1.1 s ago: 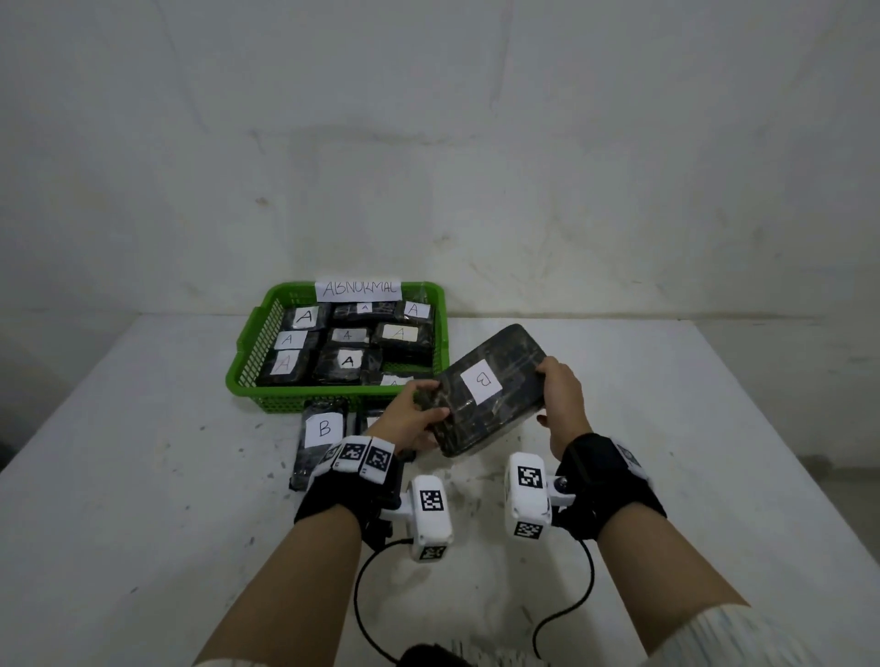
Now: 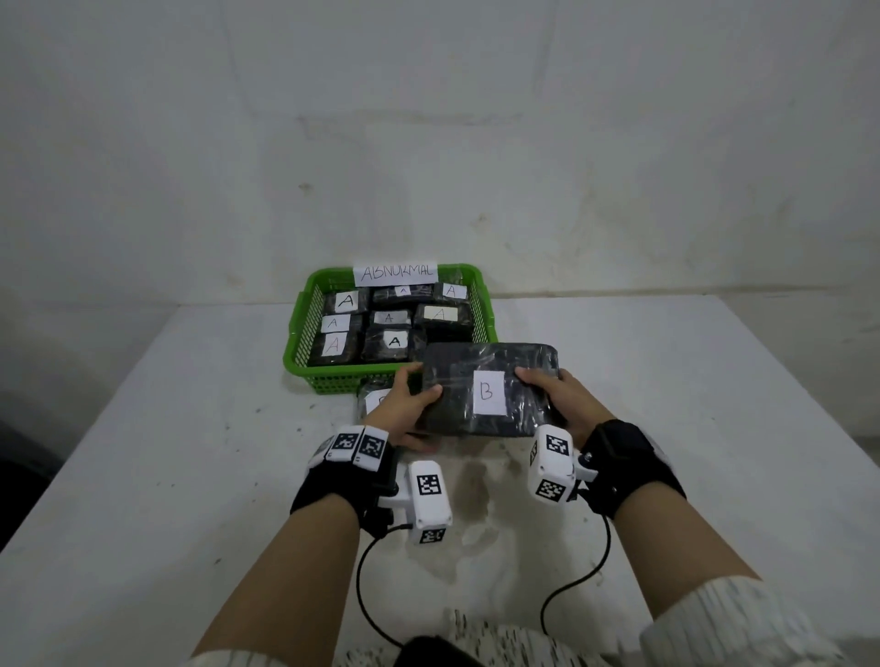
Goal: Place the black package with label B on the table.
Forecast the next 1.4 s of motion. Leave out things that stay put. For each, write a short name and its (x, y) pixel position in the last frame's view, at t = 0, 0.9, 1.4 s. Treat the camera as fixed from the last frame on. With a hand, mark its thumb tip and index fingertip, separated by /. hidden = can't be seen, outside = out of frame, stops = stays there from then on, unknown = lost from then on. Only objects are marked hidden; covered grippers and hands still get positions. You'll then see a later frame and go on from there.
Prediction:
large black package labeled B: (490, 391) (461, 465) (458, 459)
left hand: (441, 388)/(427, 371) (417, 468)/(411, 436) (415, 450)/(406, 430)
right hand: (505, 375)/(519, 383) (499, 457)/(510, 467) (491, 450)/(511, 461)

